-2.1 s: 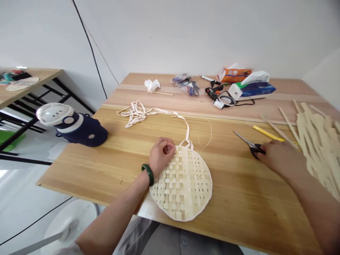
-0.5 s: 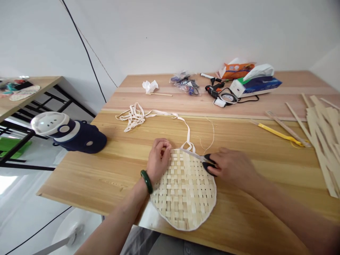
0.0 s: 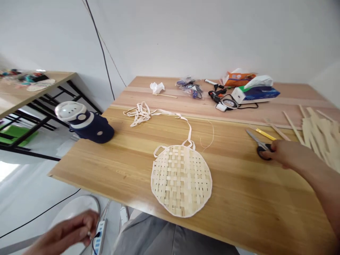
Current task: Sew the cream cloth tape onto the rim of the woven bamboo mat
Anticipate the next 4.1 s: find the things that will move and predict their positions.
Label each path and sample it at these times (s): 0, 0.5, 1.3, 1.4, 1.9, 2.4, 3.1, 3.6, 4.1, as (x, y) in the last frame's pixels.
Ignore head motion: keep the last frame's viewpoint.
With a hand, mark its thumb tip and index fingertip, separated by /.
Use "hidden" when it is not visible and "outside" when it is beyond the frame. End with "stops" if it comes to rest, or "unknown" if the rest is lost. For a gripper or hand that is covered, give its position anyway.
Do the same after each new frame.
round woven bamboo mat: (182, 181) (182, 181) (182, 181) (180, 181) (175, 176) (190, 180) (187, 189) (180, 191) (182, 192)
black-handled scissors: (261, 145) (246, 139) (258, 148) stops
right hand: (260, 153)/(274, 157) (237, 142)/(238, 149) (180, 151)/(178, 146) (178, 153)/(176, 147) (193, 142)/(191, 142) (191, 147)/(185, 146) (185, 153)/(180, 153) (182, 153)/(177, 155) (181, 155)/(178, 155)

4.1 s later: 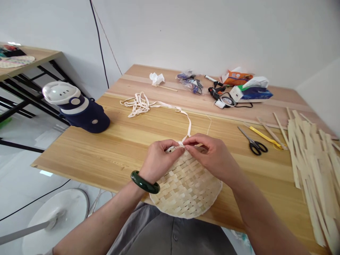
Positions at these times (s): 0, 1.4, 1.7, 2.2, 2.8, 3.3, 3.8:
round woven bamboo mat: (185, 182) (182, 176) (182, 172) (181, 171) (185, 168) (180, 168) (184, 174)
left hand: (184, 148)/(183, 155) (181, 144)/(174, 150) (179, 141)/(173, 146) (178, 143)/(174, 148) (191, 137)/(189, 141) (189, 138)/(186, 142) (189, 142)/(185, 149)
right hand: (186, 146)/(183, 147) (206, 140)/(199, 147) (204, 154)/(199, 156) (201, 148)/(200, 153) (195, 136)/(191, 137) (193, 136)/(191, 138) (192, 138)/(190, 143)

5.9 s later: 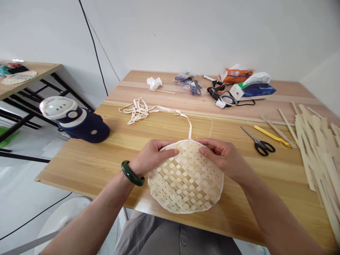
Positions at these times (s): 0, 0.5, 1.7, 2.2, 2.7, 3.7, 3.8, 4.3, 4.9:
round woven bamboo mat: (185, 176) (179, 179) (188, 179) (183, 177) (178, 177) (181, 180) (181, 181) (186, 181) (193, 178)
black-handled scissors: (259, 144) (259, 144) hidden (212, 159) (199, 165) (197, 177) (195, 176) (233, 146) (197, 139)
left hand: (182, 151)/(183, 152) (180, 152)/(182, 153) (179, 154)/(180, 150) (175, 154)/(175, 152) (172, 155)/(173, 152) (173, 154)/(177, 152) (174, 155)/(177, 154) (176, 153)/(177, 156) (187, 144)/(189, 144)
right hand: (198, 149)/(191, 143) (185, 147)/(183, 148) unknown

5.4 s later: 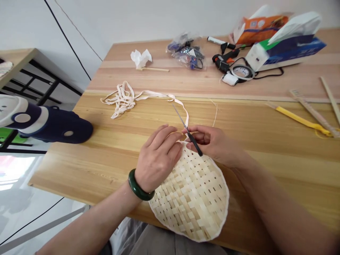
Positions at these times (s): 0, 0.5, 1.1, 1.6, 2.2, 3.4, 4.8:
round woven bamboo mat: (190, 192) (190, 192) (192, 201) (193, 199) (185, 198) (185, 204) (189, 201)
black-handled scissors: (190, 135) (190, 137) (190, 142) (188, 142) (202, 189) (211, 196) (204, 206)
left hand: (182, 146)/(185, 146) (175, 150)/(178, 150) (180, 151)/(184, 155) (176, 153)/(181, 154) (174, 152)/(178, 154) (173, 157)/(175, 160) (178, 158)/(178, 162)
right hand: (183, 150)/(181, 134) (182, 151)/(179, 137) (181, 153)/(178, 140) (180, 151)/(176, 140) (200, 195)/(189, 197) (209, 200)/(197, 192) (203, 202)/(192, 210)

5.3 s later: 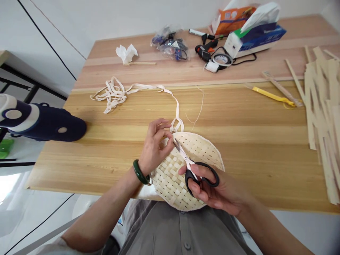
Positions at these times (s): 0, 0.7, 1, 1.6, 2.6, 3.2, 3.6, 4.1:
round woven bamboo mat: (187, 171) (187, 171) (187, 172) (187, 171) (189, 177) (179, 165) (180, 140) (167, 153)
black-handled scissors: (192, 167) (195, 169) (194, 170) (194, 167) (258, 116) (265, 117) stops
left hand: (172, 138)/(173, 140) (170, 139)/(173, 140) (169, 139)/(172, 141) (170, 140)/(172, 141) (166, 154)/(161, 151) (154, 116)/(161, 128) unknown
right hand: (189, 164)/(180, 172) (189, 166)/(181, 175) (188, 168)/(179, 177) (188, 166)/(179, 172) (253, 117)/(253, 123) (180, 117)/(184, 125) (199, 87)/(200, 96) (189, 94)/(181, 95)

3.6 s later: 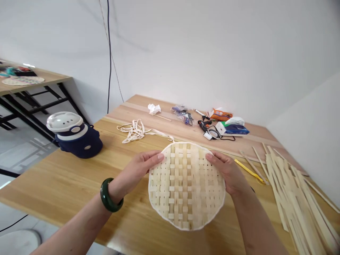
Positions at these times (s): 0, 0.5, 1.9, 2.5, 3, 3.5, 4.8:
round woven bamboo mat: (186, 186) (178, 193) (177, 169) (162, 156) (146, 160) (133, 190) (158, 209)
thin cream thread with needle: (199, 164) (199, 164) (199, 164) (199, 164) (199, 164) (194, 164) (195, 175)
right hand: (204, 155)/(203, 158) (199, 157)/(192, 154) (202, 155)/(197, 156) (189, 167)/(182, 169) (208, 161)/(203, 160) (200, 150)/(202, 149) (197, 174)/(194, 175)

